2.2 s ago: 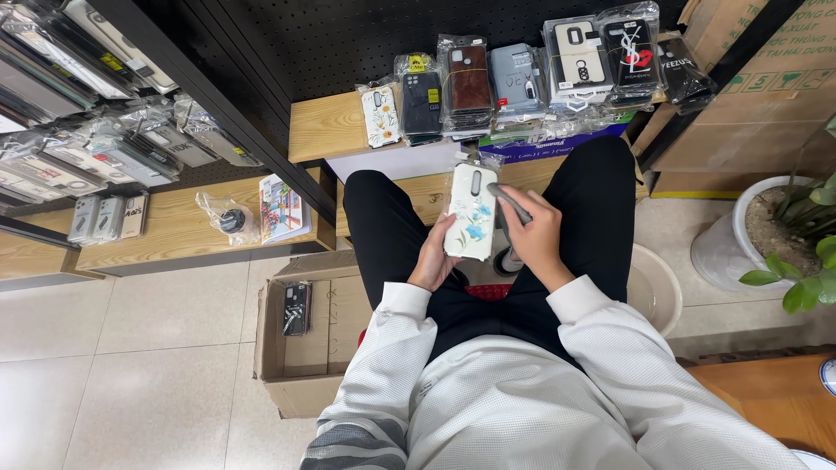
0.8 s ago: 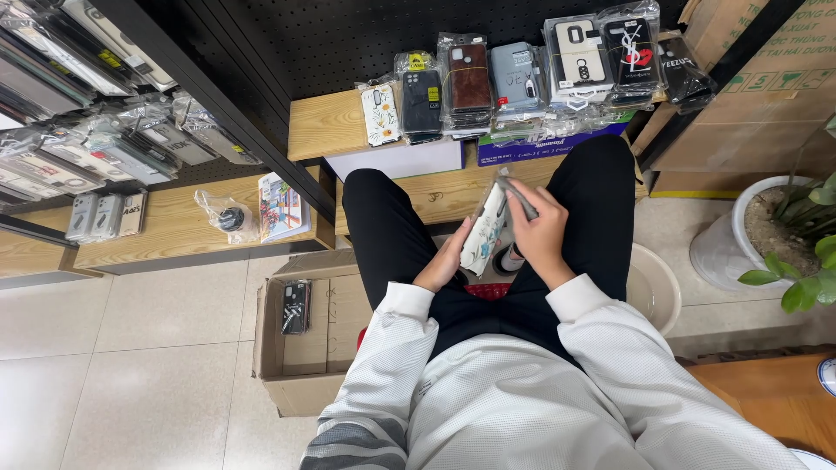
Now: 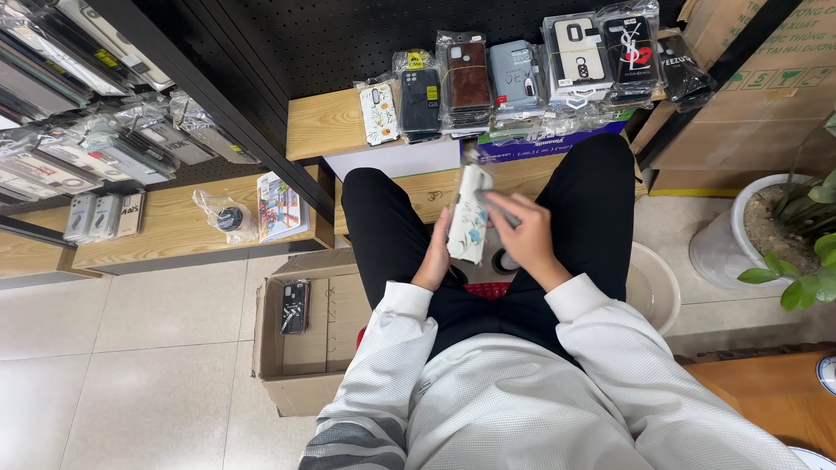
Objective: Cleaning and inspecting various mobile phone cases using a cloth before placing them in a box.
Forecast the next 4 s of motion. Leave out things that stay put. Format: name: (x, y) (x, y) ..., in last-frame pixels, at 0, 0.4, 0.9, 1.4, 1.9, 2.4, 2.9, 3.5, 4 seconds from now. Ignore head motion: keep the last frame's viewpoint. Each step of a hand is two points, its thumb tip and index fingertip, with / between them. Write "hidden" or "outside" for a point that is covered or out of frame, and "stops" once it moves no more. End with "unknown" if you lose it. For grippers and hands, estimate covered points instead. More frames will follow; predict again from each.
white phone case with blue flowers in plastic wrap: (470, 213) (478, 221) (459, 209) (460, 211) (469, 219) (477, 224) (469, 217) (450, 204) (456, 205)
grey cleaning cloth: (503, 211) (514, 205) (475, 227) (468, 239) (489, 219) (503, 209) (481, 219) (465, 243) (478, 220)
left hand: (458, 201)/(470, 193) (481, 218)/(480, 200) (448, 197)/(455, 193) (432, 198)/(456, 195) (438, 207)/(464, 204) (457, 209)/(477, 204) (442, 207)/(466, 206) (418, 193)/(440, 188) (456, 204)/(441, 187)
right hand: (489, 208)/(482, 196) (507, 196)/(501, 184) (473, 229)/(457, 216) (463, 234)/(446, 227) (483, 218)/(469, 205) (497, 203)/(486, 192) (476, 222)/(461, 210) (461, 241)/(444, 232) (475, 223)/(460, 212)

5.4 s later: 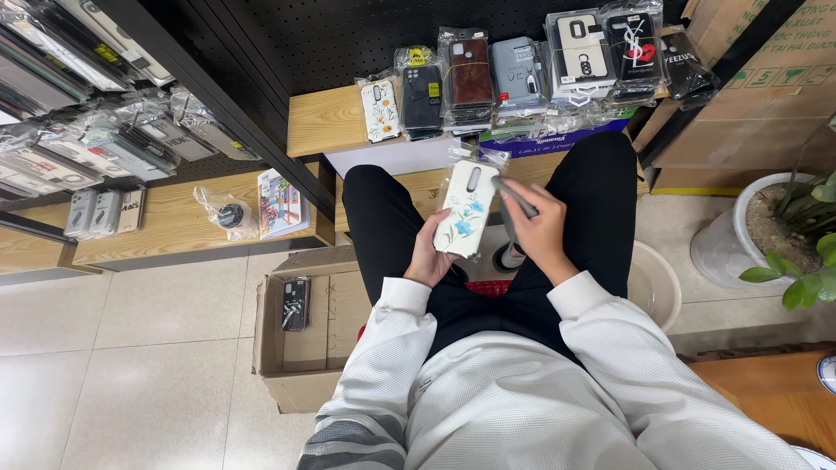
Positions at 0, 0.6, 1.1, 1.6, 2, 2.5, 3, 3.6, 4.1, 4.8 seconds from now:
white phone case with blue flowers in plastic wrap: (466, 209) (470, 207) (484, 213) (482, 214) (483, 212) (431, 195) (416, 194) (423, 194) (455, 196) (473, 211)
grey cleaning cloth: (516, 204) (512, 204) (527, 199) (527, 199) (530, 197) (474, 227) (476, 227) (470, 234) (485, 230) (488, 220)
left hand: (447, 210)/(464, 212) (457, 208)/(463, 198) (486, 234)/(484, 202) (484, 232)/(484, 202) (485, 231)/(481, 200) (431, 199)/(412, 186) (411, 199)/(395, 197) (423, 203)/(405, 191) (450, 209)/(446, 189) (465, 220)/(472, 203)
right hand: (503, 192)/(498, 179) (505, 197)/(498, 185) (519, 186)/(517, 174) (517, 188)/(515, 176) (521, 183)/(519, 172) (470, 229)/(457, 218) (475, 226)/(460, 215) (464, 237)/(451, 227) (476, 223)/(465, 214) (485, 217)/(473, 205)

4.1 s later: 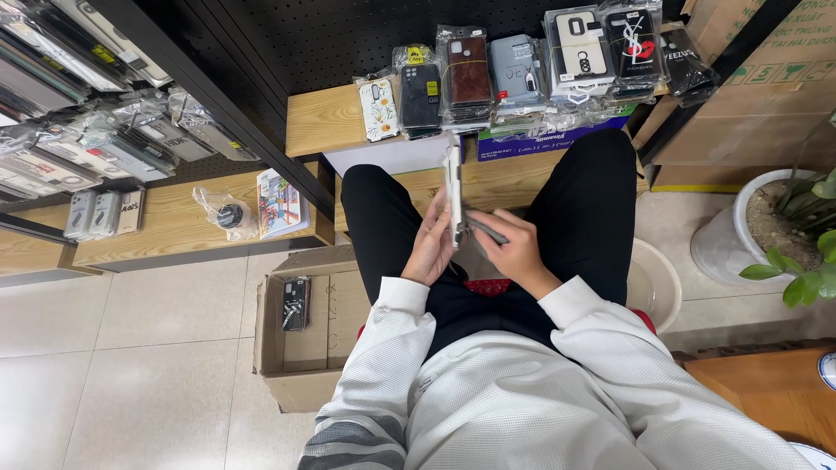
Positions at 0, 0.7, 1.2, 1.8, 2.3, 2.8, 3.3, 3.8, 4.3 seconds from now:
white phone case with blue flowers in plastic wrap: (455, 195) (473, 210) (472, 211) (477, 215) (480, 218) (476, 216) (465, 209) (482, 222) (462, 205)
grey cleaning cloth: (485, 228) (487, 219) (484, 215) (497, 214) (527, 197) (505, 208) (470, 243) (522, 199) (501, 212)
left hand: (449, 208)/(445, 188) (465, 219)/(472, 201) (468, 222)/(474, 201) (471, 222)/(480, 202) (471, 214)/(486, 203) (472, 212)/(479, 211) (447, 212)/(454, 202) (479, 221)/(491, 205) (443, 208)/(457, 189)
right hand: (476, 221)/(465, 212) (485, 215)/(473, 203) (480, 217)/(468, 207) (486, 212)/(475, 201) (522, 183)/(518, 174) (496, 203)/(490, 190) (456, 237)/(447, 228) (511, 187)/(512, 179) (484, 207)/(482, 199)

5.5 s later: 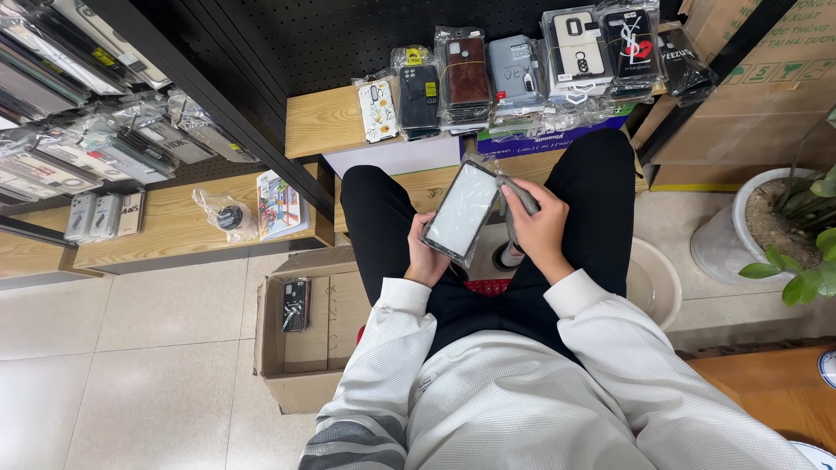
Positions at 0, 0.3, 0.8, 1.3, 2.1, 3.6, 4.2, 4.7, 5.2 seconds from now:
white phone case with blue flowers in plastic wrap: (461, 210) (445, 205) (472, 213) (477, 218) (479, 223) (476, 218) (473, 215) (465, 210) (474, 217)
grey cleaning cloth: (519, 200) (475, 236) (520, 198) (518, 200) (519, 198) (520, 198) (490, 220) (473, 240) (514, 203)
left hand: (434, 211)/(442, 214) (419, 208)/(429, 211) (458, 211)/(477, 195) (468, 218)/(483, 201) (470, 219)/(485, 205) (463, 215)/(480, 199) (460, 211)/(471, 203) (448, 211)/(459, 200) (458, 217)/(470, 201)
right hand: (504, 187)/(506, 181) (456, 235)/(451, 227) (510, 188)/(510, 180) (509, 190)/(506, 182) (508, 187)/(507, 181) (508, 185)/(508, 180) (477, 215)/(469, 206) (459, 235)/(448, 226) (501, 195)/(498, 187)

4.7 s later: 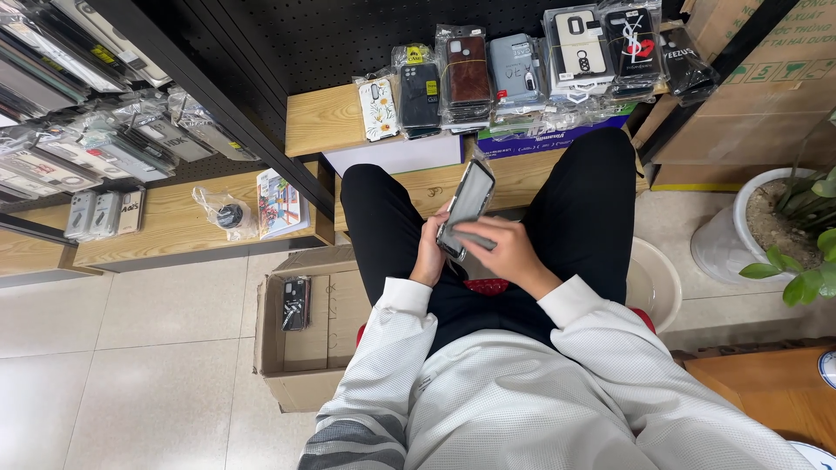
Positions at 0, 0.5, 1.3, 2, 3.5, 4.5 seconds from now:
white phone case with blue flowers in plastic wrap: (465, 209) (473, 217) (463, 207) (464, 209) (458, 209) (459, 188)
grey cleaning cloth: (473, 239) (514, 202) (494, 218) (504, 210) (467, 248) (468, 246)
left hand: (448, 210)/(459, 199) (458, 217)/(470, 201) (446, 210)/(458, 196) (447, 213)/(459, 199) (430, 208)/(449, 205) (441, 197)/(446, 199)
right hand: (459, 234)/(447, 226) (501, 195)/(498, 186) (480, 216)/(474, 207) (488, 203)/(486, 196) (458, 246)/(447, 239) (460, 243)/(449, 235)

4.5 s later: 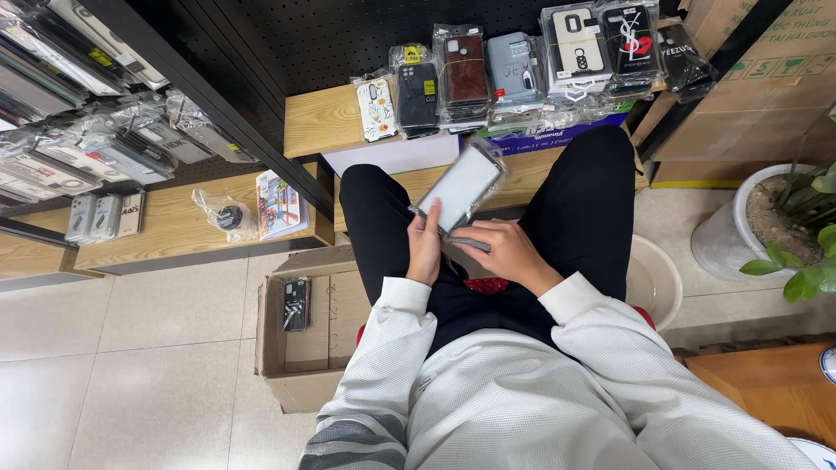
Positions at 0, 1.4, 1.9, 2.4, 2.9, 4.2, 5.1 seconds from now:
white phone case with blue flowers in plastic wrap: (458, 188) (474, 192) (474, 192) (469, 199) (472, 210) (476, 198) (302, 176)
grey cleaning cloth: (468, 245) (531, 193) (534, 191) (492, 217) (485, 226) (513, 208) (505, 217)
left hand: (440, 197)/(446, 198) (470, 204)/(464, 216) (469, 205)/(465, 217) (462, 207)/(454, 199) (465, 225)/(469, 210) (471, 228)/(494, 224) (277, 180)/(290, 175)
right hand: (459, 242)/(449, 235) (518, 178)/(520, 171) (522, 176)/(524, 169) (478, 211)/(473, 203) (472, 220)/(464, 213) (498, 195)/(499, 188) (493, 196)/(498, 191)

